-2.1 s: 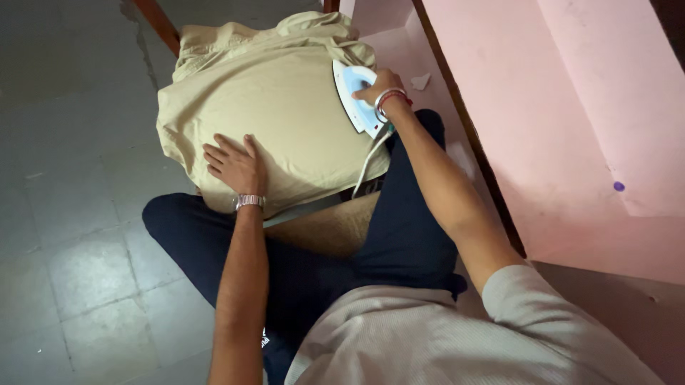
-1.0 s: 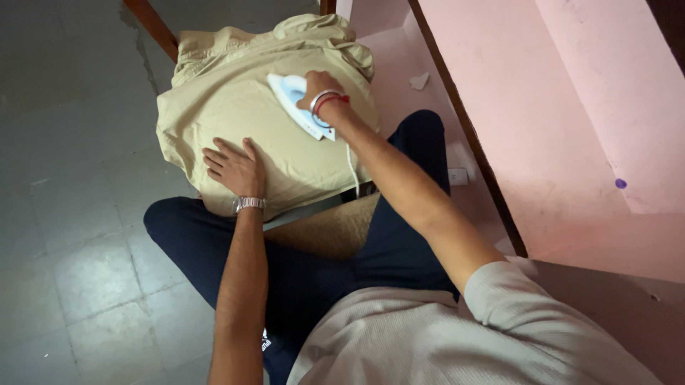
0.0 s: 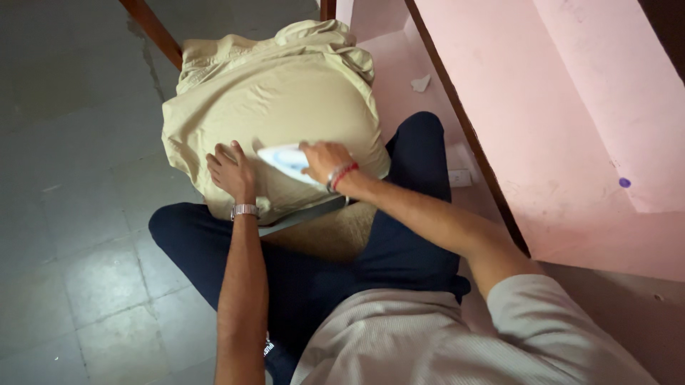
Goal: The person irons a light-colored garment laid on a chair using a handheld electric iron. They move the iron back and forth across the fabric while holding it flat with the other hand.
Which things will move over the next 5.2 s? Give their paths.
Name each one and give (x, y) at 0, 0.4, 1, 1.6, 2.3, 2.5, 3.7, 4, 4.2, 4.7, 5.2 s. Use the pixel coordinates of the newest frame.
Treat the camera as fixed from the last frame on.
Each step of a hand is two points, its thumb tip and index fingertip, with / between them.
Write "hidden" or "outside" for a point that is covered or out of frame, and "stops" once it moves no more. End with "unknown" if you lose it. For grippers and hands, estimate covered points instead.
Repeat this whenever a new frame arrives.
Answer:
white and blue electric iron: (299, 165) (313, 112) (322, 171) (358, 111) (269, 128) (252, 146) (355, 97) (358, 111) (336, 137) (316, 118) (261, 120)
left hand: (234, 144)/(217, 146) (239, 145)/(216, 145) (248, 145)/(216, 145) (250, 146)/(217, 145) (231, 148)/(210, 148) (218, 148)/(198, 147) (255, 143)/(223, 135) (250, 141)/(221, 135) (245, 144)/(219, 137) (241, 145)/(214, 142) (239, 155)/(215, 146)
right hand: (303, 171)/(303, 152) (310, 116)/(320, 99) (326, 181)/(328, 162) (353, 111)/(367, 97) (267, 128)/(269, 116) (236, 146)/(245, 138) (347, 92)/(361, 81) (353, 110)/(363, 96) (341, 142)/(344, 124) (314, 120)/(320, 108) (260, 123)/(264, 105)

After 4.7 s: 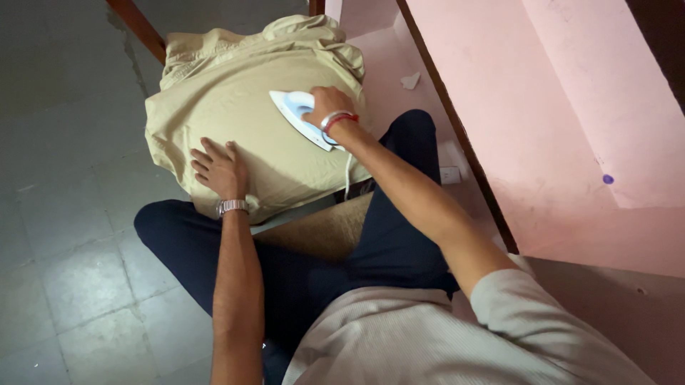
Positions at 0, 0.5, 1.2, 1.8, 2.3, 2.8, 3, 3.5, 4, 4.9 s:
white and blue electric iron: (306, 115) (249, 116) (238, 117) (297, 93) (320, 129) (313, 147) (313, 114) (316, 122) (319, 149) (327, 157)
left hand: (229, 143)/(201, 139) (226, 152)/(201, 143) (215, 156)/(182, 147) (225, 154)/(201, 145) (239, 146)/(200, 145) stops
right hand: (303, 117)/(310, 104) (248, 120)/(252, 101) (236, 118)/(236, 102) (294, 91)/(305, 74) (320, 132)/(327, 112) (312, 150)/(320, 134) (308, 113)/(320, 94) (313, 123)/(322, 106) (314, 152)/(323, 137) (332, 166)/(328, 148)

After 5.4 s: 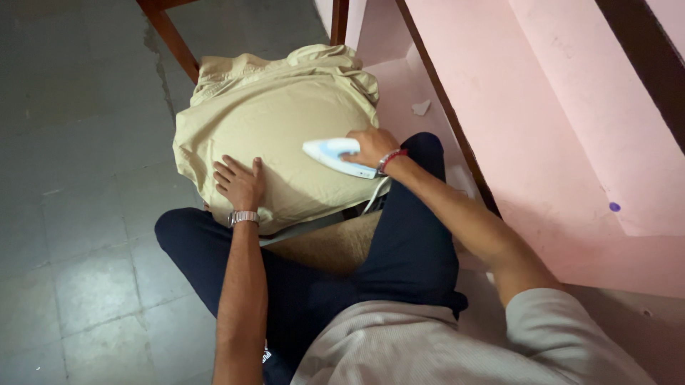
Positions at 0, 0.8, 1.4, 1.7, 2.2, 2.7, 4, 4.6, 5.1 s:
white and blue electric iron: (342, 156) (325, 180) (300, 171) (289, 175) (279, 165) (272, 160) (278, 148) (283, 185) (283, 148)
left hand: (258, 160)/(222, 156) (257, 159)/(221, 156) (256, 159)/(222, 158) (242, 154)/(222, 156) (230, 152)/(224, 154) (224, 152)/(223, 153) stops
right hand: (343, 159)/(350, 144) (329, 190)/(329, 173) (300, 178)/(312, 163) (289, 182)/(294, 165) (272, 166)/(284, 152) (266, 161)/(278, 146) (273, 148)/(282, 132) (282, 191)/(287, 176) (280, 146)/(289, 132)

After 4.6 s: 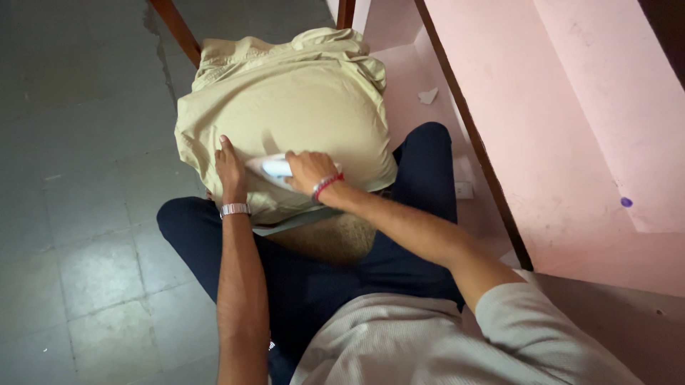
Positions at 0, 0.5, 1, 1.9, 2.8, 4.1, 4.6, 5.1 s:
white and blue electric iron: (288, 173) (288, 135) (292, 184) (287, 169) (291, 137) (285, 149) (287, 174) (315, 113)
right hand: (286, 179)/(292, 164) (285, 133)/(294, 119) (290, 193)/(295, 178) (287, 177)/(291, 161) (289, 137)/(296, 124) (284, 150)/(291, 136) (287, 180)/(292, 163) (311, 108)/(323, 93)

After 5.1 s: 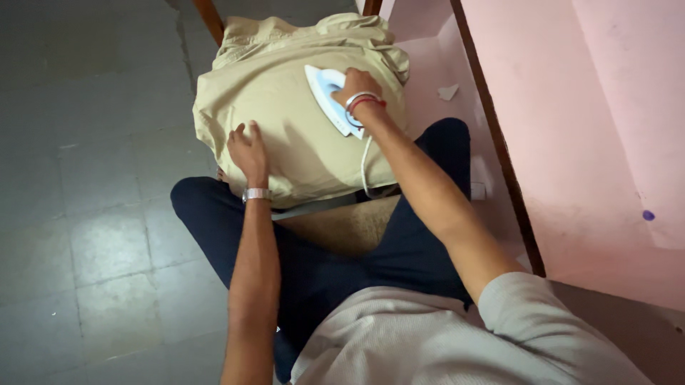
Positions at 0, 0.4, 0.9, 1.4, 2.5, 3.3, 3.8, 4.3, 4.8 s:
white and blue electric iron: (335, 99) (332, 131) (304, 168) (265, 157) (270, 178) (259, 171) (261, 151) (325, 119) (316, 114)
left hand: (253, 122)/(241, 125) (333, 142)/(325, 131) (305, 167)/(280, 149) (259, 144)/(238, 138) (262, 166)/(244, 152) (247, 157)/(231, 145) (251, 131)/(236, 119) (332, 100)/(321, 85) (317, 85)/(306, 80)
right hand: (332, 95)/(345, 80) (326, 121)/(340, 123) (321, 147)/(324, 144) (342, 129)/(356, 105) (342, 129)/(355, 102) (342, 129)/(355, 102) (342, 129)/(354, 103) (351, 125)/(366, 101) (354, 127)/(364, 107)

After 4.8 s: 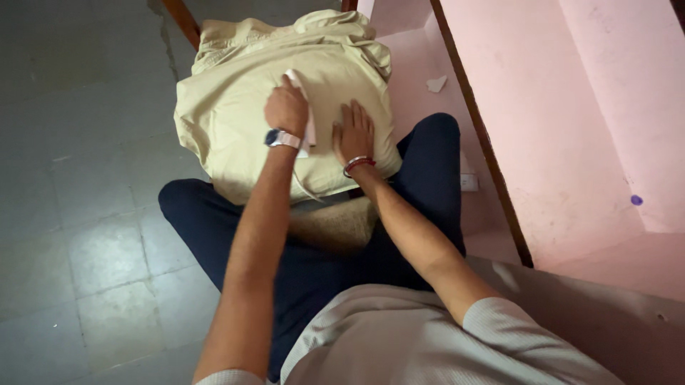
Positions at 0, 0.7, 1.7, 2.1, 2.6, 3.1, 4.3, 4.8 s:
white and blue electric iron: (298, 114) (228, 148) (310, 113) (265, 120) (243, 165) (260, 165) (240, 138) (256, 182)
left hand: (297, 85)/(285, 81) (211, 124)/(200, 124) (312, 88)/(299, 85) (256, 96)/(243, 91) (229, 146)/(213, 143) (261, 143)/(243, 136) (226, 116)/(208, 108) (245, 168)/(226, 162)

